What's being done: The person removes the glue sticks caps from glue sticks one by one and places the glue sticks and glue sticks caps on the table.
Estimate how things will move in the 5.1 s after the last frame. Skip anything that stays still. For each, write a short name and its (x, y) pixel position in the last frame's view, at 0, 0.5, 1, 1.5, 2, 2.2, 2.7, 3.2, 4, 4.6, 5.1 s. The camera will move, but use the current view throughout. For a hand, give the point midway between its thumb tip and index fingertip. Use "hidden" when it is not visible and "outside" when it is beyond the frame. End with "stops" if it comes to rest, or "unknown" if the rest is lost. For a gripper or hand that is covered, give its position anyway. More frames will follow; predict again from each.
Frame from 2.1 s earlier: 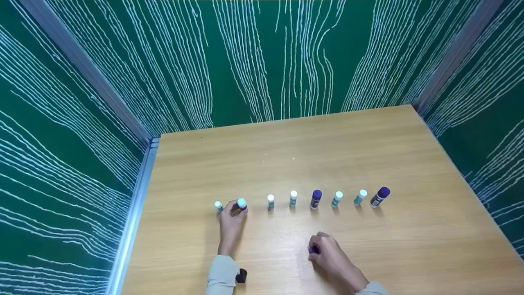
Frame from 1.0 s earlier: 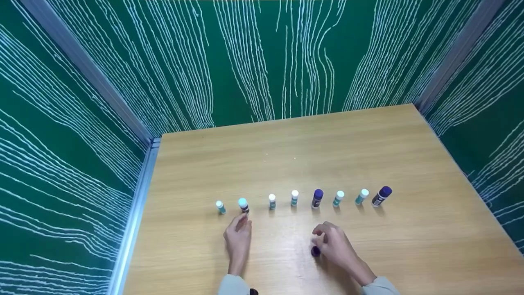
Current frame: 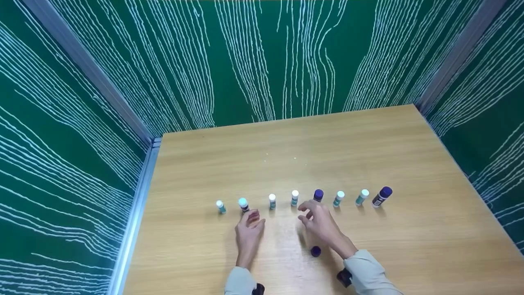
small white cap: (272, 197) (272, 197) (272, 197) (272, 198) (271, 197) (272, 199) (276, 203) (279, 207) (288, 212) (298, 221) (306, 228)
left hand: (271, 214) (276, 208) (281, 203) (283, 201) (283, 203) (284, 204) (288, 204) (289, 208) (284, 209) (281, 206) (280, 204)
right hand: (310, 213) (300, 206) (291, 199) (283, 196) (283, 198) (283, 198) (285, 199) (288, 205) (296, 211) (305, 220) (314, 228)

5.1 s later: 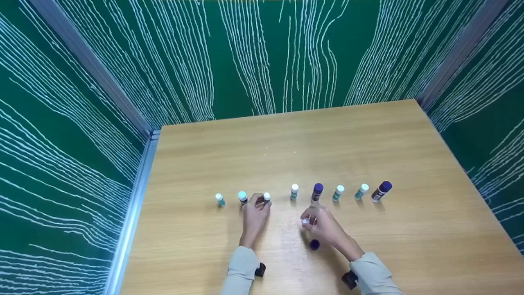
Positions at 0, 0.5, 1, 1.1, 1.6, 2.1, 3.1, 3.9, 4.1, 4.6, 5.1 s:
small white cap: (305, 222) (310, 229) stops
left hand: (279, 198) (280, 198) (278, 198) (278, 198) (277, 200) (285, 213) (298, 203) (301, 193) (302, 192) (304, 193) (309, 195)
right hand: (313, 221) (317, 228) (318, 232) (317, 231) (318, 228) (325, 220) (316, 194) (305, 184) stops

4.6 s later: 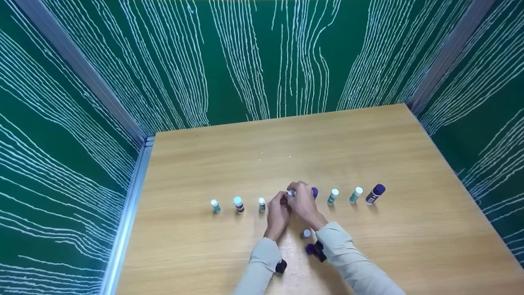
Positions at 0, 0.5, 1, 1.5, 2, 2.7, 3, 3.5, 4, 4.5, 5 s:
small teal glue stick: (289, 197) (290, 199) (289, 201) (290, 208) (290, 213) (290, 216) (290, 217) (290, 217) (287, 214) (283, 210) (282, 206)
small white cap: (292, 193) (293, 192) (295, 194) (297, 200) (299, 207) (299, 212) (299, 213) (299, 214) (305, 211) (315, 212) (322, 216)
left hand: (299, 198) (304, 199) (305, 198) (307, 203) (305, 210) (305, 214) (305, 215) (304, 215) (299, 213) (296, 210) (296, 207)
right hand: (300, 192) (301, 191) (302, 191) (305, 197) (306, 204) (306, 209) (307, 211) (307, 212) (313, 209) (321, 210) (328, 213)

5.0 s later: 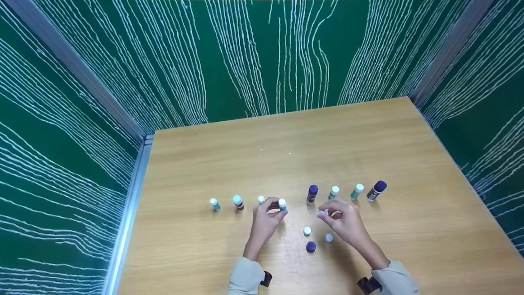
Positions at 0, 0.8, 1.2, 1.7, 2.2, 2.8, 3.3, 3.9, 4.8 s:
small white cap: (322, 214) (329, 222) (329, 224) stops
left hand: (296, 205) (299, 201) (298, 201) (298, 200) (298, 200) (295, 207) (301, 216) (309, 210) (318, 199)
right hand: (329, 211) (336, 218) (336, 220) (335, 224) (336, 224) (336, 223) (337, 224) (345, 212) (336, 193)

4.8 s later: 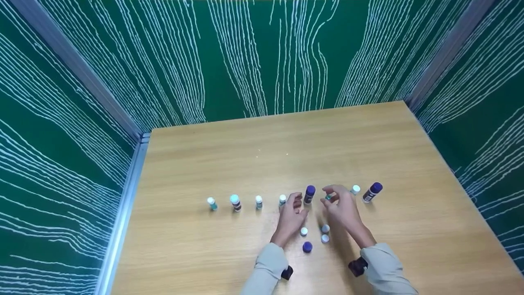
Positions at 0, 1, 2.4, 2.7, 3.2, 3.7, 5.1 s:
large dark glue stick: (309, 197) (307, 198) (308, 199) (307, 203) (306, 206) (307, 208) (298, 207)
purple cap: (310, 189) (310, 190) (316, 191) (319, 194) (318, 198) (318, 201) (318, 202)
left hand: (315, 200) (320, 196) (326, 197) (327, 200) (325, 204) (324, 207) (315, 209)
right hand: (333, 194) (318, 189) (323, 190) (324, 192) (324, 197) (323, 200) (322, 203)

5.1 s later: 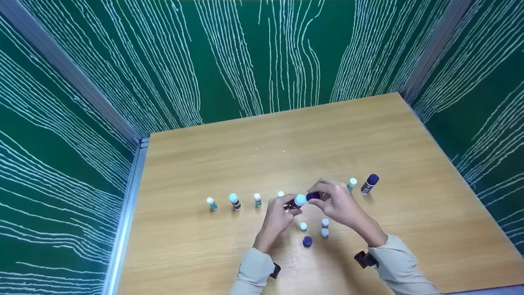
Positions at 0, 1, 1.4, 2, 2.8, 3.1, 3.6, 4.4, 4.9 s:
large dark glue stick: (296, 202) (294, 194) (299, 193) (304, 194) stops
purple cap: (314, 196) (330, 201) (334, 205) (341, 214) (341, 220) stops
left hand: (313, 203) (311, 193) (315, 193) (320, 195) (319, 192) (317, 190) (316, 198) (336, 197) (337, 191)
right hand: (318, 197) (334, 201) (340, 203) (348, 211) (346, 220) (347, 219) (361, 209) (358, 194) (348, 185)

